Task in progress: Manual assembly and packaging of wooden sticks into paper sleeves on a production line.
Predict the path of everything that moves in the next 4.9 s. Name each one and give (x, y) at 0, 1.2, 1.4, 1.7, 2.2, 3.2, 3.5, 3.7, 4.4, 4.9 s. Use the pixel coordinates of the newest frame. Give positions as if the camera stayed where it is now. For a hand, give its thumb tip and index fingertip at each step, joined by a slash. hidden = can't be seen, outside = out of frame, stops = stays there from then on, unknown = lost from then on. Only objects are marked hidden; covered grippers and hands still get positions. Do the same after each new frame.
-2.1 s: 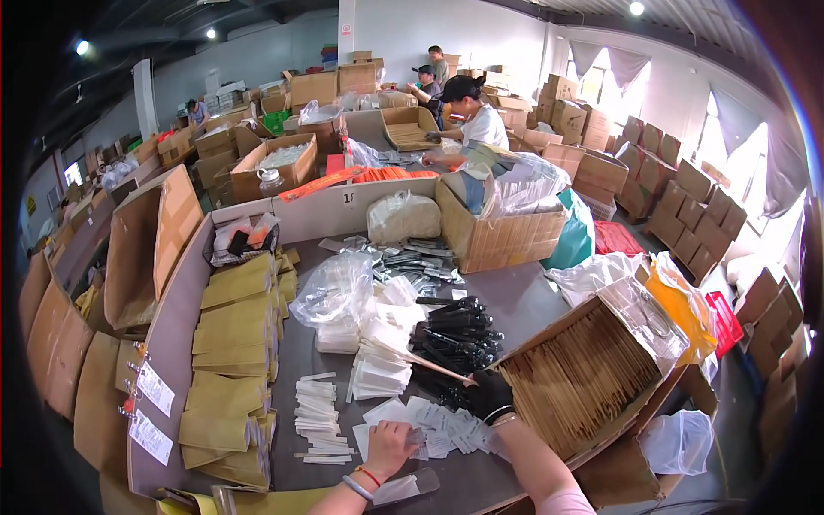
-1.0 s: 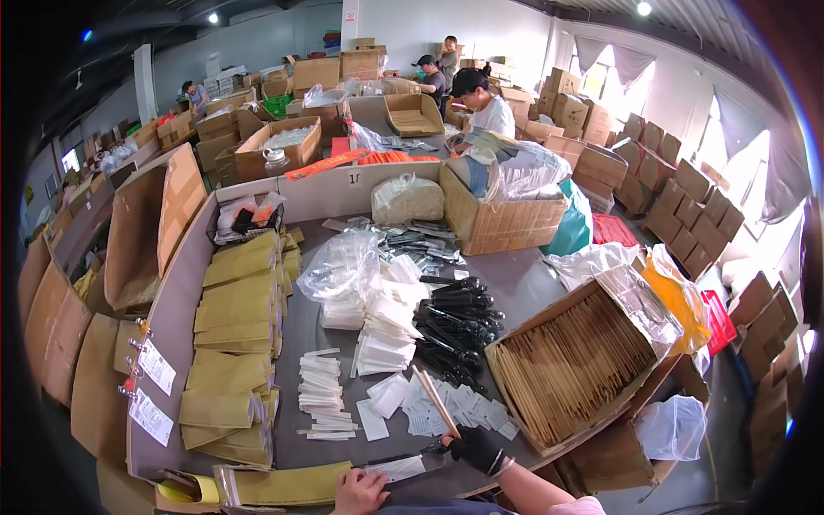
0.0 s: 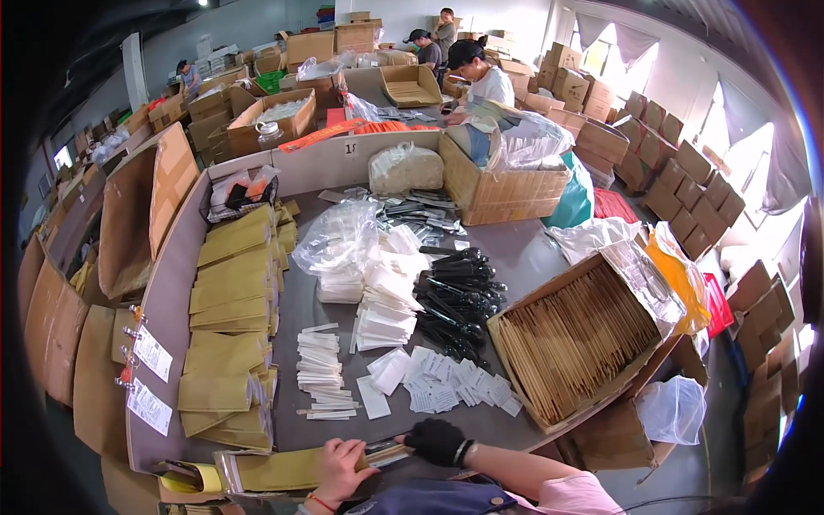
flat metal loading guide: (394, 453) (420, 412) (416, 436) (418, 455) (426, 453) stops
kraft paper sleeve: (299, 469) (230, 366) (223, 357) stops
pair of wooden chopsticks: hidden hidden hidden hidden hidden (568, 315) (455, 315) (447, 322) (482, 287) (411, 400)
folded white napkin: hidden hidden hidden (377, 397) (377, 397) (402, 440) (413, 447) stops
small printed paper slip: hidden hidden hidden hidden hidden hidden hidden (422, 402) (417, 399) (409, 443)
left hand: (378, 473)/(363, 445) (283, 407)/(283, 395) (352, 453)/(327, 429) (366, 460)/(327, 434) (337, 419)/(332, 413) (392, 449)/(388, 436) (413, 436)/(410, 416) (421, 416)/(418, 394) (409, 409)/(403, 401) (390, 478)/(390, 460)
right hand: (416, 450)/(400, 438) (440, 437)/(443, 405) (435, 448)/(436, 417) (437, 460)/(427, 430) (433, 423)/(434, 396) (559, 362)/(561, 355) (479, 339)/(486, 327) (474, 339)/(481, 329) (489, 326)/(491, 328) (439, 435)/(444, 432)

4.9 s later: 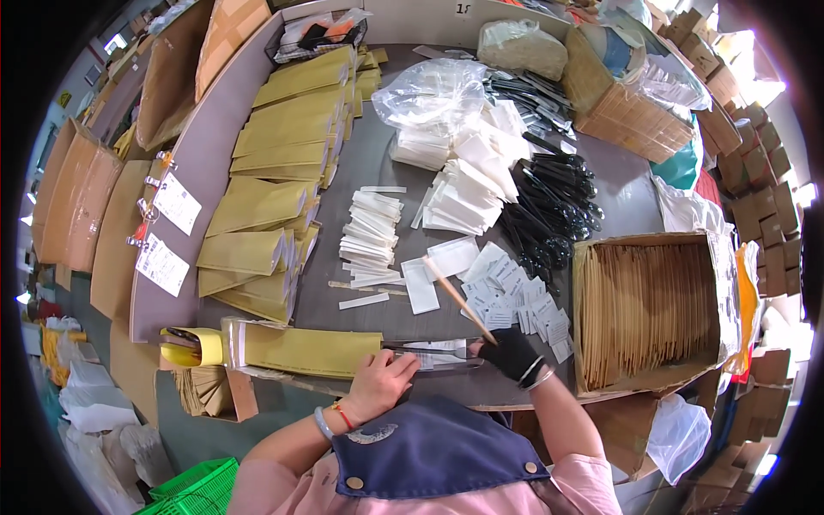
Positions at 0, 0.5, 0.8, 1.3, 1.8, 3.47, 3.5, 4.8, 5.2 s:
flat metal loading guide: (444, 360) (444, 360) (444, 360) (454, 344) (466, 324) (446, 351) stops
kraft paper sleeve: (313, 351) (308, 351) (333, 353) (344, 351) (250, 251) (253, 214) stops
pair of wooden chopsticks: (460, 301) (429, 358) (429, 360) hidden hidden hidden hidden hidden hidden
pair of wooden chopsticks: hidden hidden hidden hidden hidden (633, 295) (638, 292) (544, 222) (586, 247)
folded white napkin: (420, 286) (420, 286) (420, 286) (420, 286) (420, 286) (424, 295) (424, 295) (427, 366) (434, 351)
paper-wrapped toothpick: hidden hidden hidden hidden (361, 302) (432, 320) (432, 322) hidden hidden
left hand: (406, 385)/(415, 365) (383, 379)/(381, 339) (409, 378)/(411, 338) (417, 371)/(434, 341) (312, 290)/(316, 273) (418, 317)/(414, 311) (418, 321)/(415, 315) (405, 367)/(399, 366) (418, 360)/(413, 359)
right hand: (475, 352)/(480, 349) (484, 358)/(466, 347) (447, 360)/(444, 351) (434, 370)/(447, 341) (494, 362)/(513, 325) (620, 337)/(625, 335) (622, 338)/(628, 334) (567, 254)/(572, 249) (587, 283)/(587, 280)

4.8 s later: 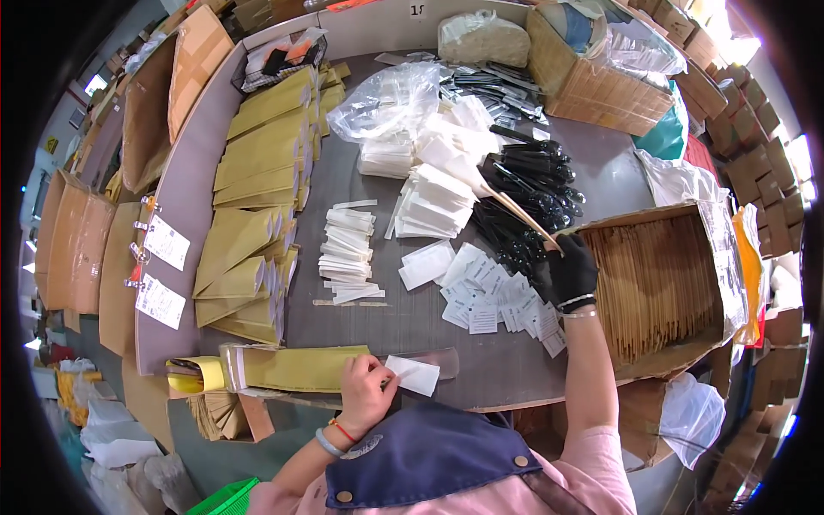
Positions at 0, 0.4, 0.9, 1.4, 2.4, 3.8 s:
flat metal loading guide: (442, 363) (442, 363) (442, 363) (442, 363) (442, 363) (414, 359)
kraft paper sleeve: (305, 368) (305, 368) (305, 368) (305, 368) (295, 369) (234, 237)
pair of wooden chopsticks: (521, 215) (566, 236) (591, 266) (586, 280) (423, 363) hidden
black plastic utensil: hidden (534, 246) (531, 267) (516, 285) (412, 353) hidden
folded white napkin: (412, 375) (419, 359) (426, 354) (396, 363) (396, 363) hidden
left hand: (395, 377)/(389, 376) (408, 368)/(403, 367) (417, 372)/(413, 365) (469, 331)/(474, 308) (375, 390)/(365, 350) (377, 368)/(338, 331)
right hand: (549, 246)/(554, 239) (571, 274)/(571, 270) (576, 304)/(572, 302) (561, 315)/(556, 314) (467, 361)/(453, 346) (469, 380)/(472, 343)

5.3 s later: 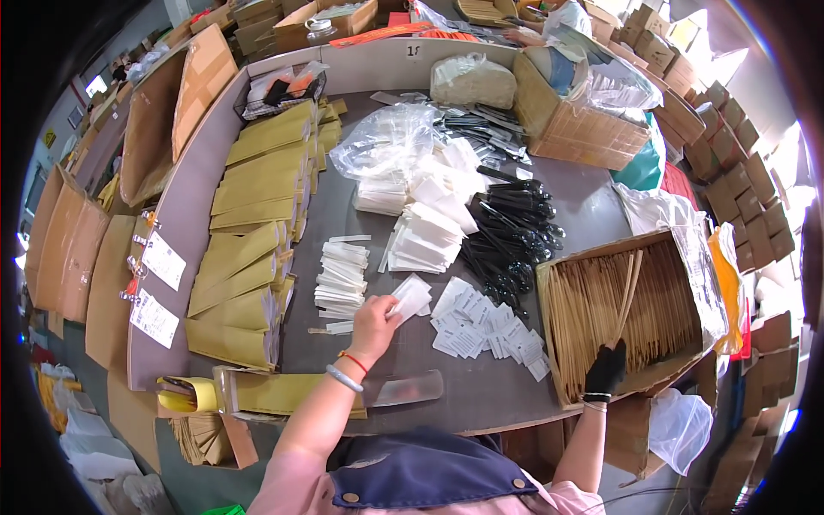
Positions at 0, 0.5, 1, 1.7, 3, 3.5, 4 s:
flat metal loading guide: (403, 390) (403, 390) (403, 390) (403, 390) (383, 382) (397, 382) (375, 392)
kraft paper sleeve: (291, 393) (291, 393) (291, 393) (291, 393) (281, 368) (238, 260) (238, 260)
pair of wooden chopsticks: (628, 296) (494, 246) (489, 252) (414, 375) hidden hidden hidden
folded white napkin: (409, 297) (416, 386) (414, 389) (418, 394) hidden hidden hidden
small printed paper slip: hidden hidden (447, 344) (419, 393) hidden hidden hidden
left hand: (399, 316)/(395, 302) (411, 387)/(413, 367) (436, 351)/(440, 331) (392, 418)/(396, 401) (352, 386)/(361, 378) (371, 392)/(334, 355) (371, 395)/(333, 354)
right hand: (604, 347)/(610, 340) (509, 288)/(519, 286) (500, 291)/(515, 283) (451, 395)/(454, 374) (441, 398)/(447, 361) (455, 404)/(461, 371) (402, 412)/(403, 377)

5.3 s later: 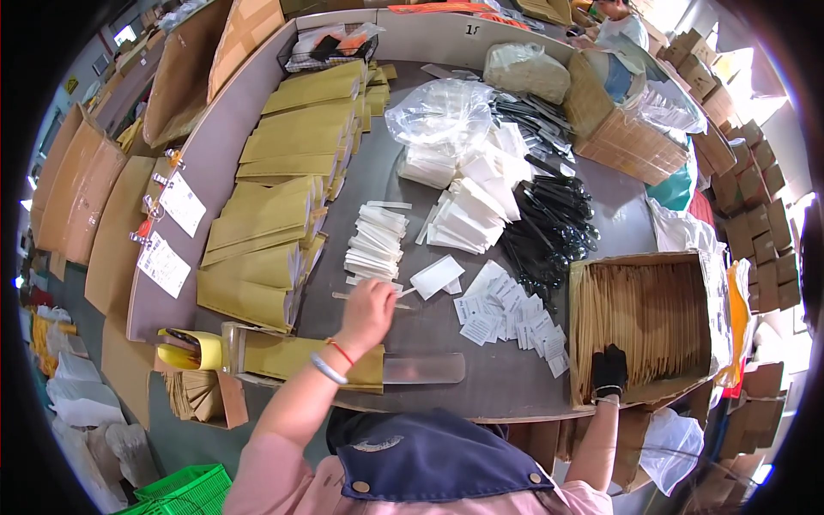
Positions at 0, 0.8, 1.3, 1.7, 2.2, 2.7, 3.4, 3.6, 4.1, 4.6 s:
flat metal loading guide: (422, 368) (422, 368) (422, 368) (422, 368) (422, 368) (422, 368) (422, 368) (422, 368) (422, 368) (437, 341)
kraft paper sleeve: (303, 359) (303, 359) (303, 359) (303, 359) (303, 359) (303, 359) (301, 359) (303, 361) (340, 363) (289, 308)
pair of wooden chopsticks: hidden (646, 306) (607, 269) (526, 250) (512, 255) (455, 319) (427, 359) (425, 369) hidden hidden
black plastic utensil: hidden hidden hidden hidden hidden (450, 335) (430, 352) (421, 356) hidden hidden
folded white napkin: (436, 276) (434, 346) (427, 366) (429, 368) (431, 370) (428, 369) (413, 373) (413, 373) hidden hidden
small printed paper slip: hidden hidden hidden (482, 327) (452, 346) (430, 367) hidden hidden hidden hidden
paper-wrapped toothpick: (403, 294) (425, 348) hidden hidden hidden hidden hidden hidden hidden hidden
left hand: (395, 297)/(392, 295) (410, 352)/(420, 332) (412, 371)/(420, 359) (470, 340)/(481, 315) (445, 340)/(445, 334) (413, 392)/(422, 373) (386, 390)/(384, 352) (381, 391)/(380, 350) (411, 387)/(419, 348) (347, 336)/(363, 326)
right hand: (598, 348)/(607, 345) (627, 349)/(629, 346) (602, 316)/(604, 307) (542, 283)/(550, 271) (544, 277)/(547, 267) (482, 348)/(495, 341) (470, 366)/(460, 349) (470, 371)/(457, 356) (434, 378)/(432, 363) (470, 379)/(486, 341)

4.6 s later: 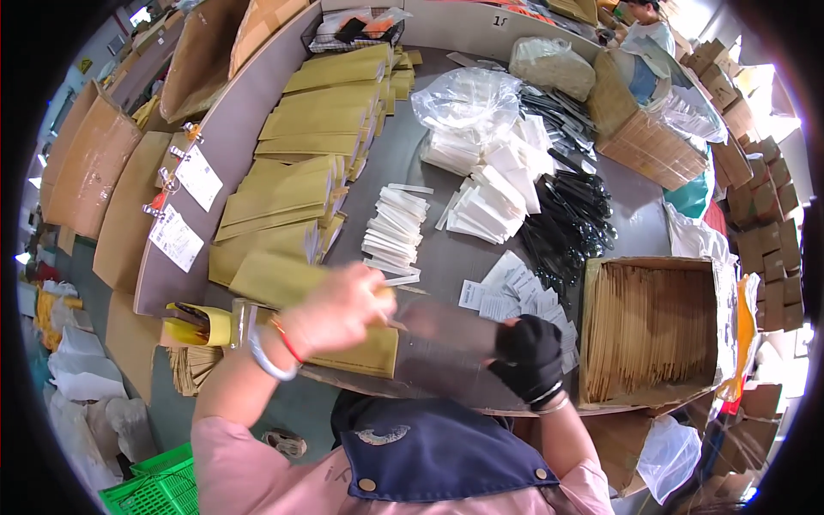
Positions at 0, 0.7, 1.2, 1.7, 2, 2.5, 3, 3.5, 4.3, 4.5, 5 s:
flat metal loading guide: (451, 327) (423, 356) (439, 355) (439, 355) (439, 355) (439, 355) (439, 355) (439, 355) (439, 355) (439, 355) hidden
kraft paper sleeve: (303, 287) (260, 224) stops
kraft paper sleeve: (348, 353) (348, 353) (348, 353) (348, 353) (348, 353) (348, 353) (348, 353) (348, 353) (348, 353) (315, 344) (342, 343)
pair of wooden chopsticks: hidden hidden hidden hidden hidden (676, 328) (558, 239) (539, 240) (435, 351) (429, 362) hidden
folded white napkin: hidden (502, 267) (502, 267) (495, 267) (484, 265) (474, 242) (486, 268) (443, 359) (430, 359) hidden hidden
small printed paper slip: (472, 295) (472, 295) (472, 295) (477, 285) (479, 280) (484, 269) (488, 270) (445, 358) hidden hidden hidden
left hand: (361, 317)/(377, 308) (396, 352)/(369, 310) (390, 287)/(387, 285) (481, 279)/(472, 272) (473, 271)/(463, 266) (465, 257)/(462, 241) (469, 274)/(475, 258) (420, 363)/(423, 350) (399, 383)/(408, 358) (394, 378)/(397, 338) (416, 367)/(434, 341)
right hand: (481, 368)/(499, 331) (436, 380)/(447, 343) (594, 346)/(605, 340) (604, 360)/(607, 363) (619, 364)/(627, 358) (629, 345)/(634, 343) (558, 280)/(564, 279) (540, 283)/(553, 281) (470, 366)/(472, 345) (468, 368)/(461, 351) (433, 371)/(443, 346)

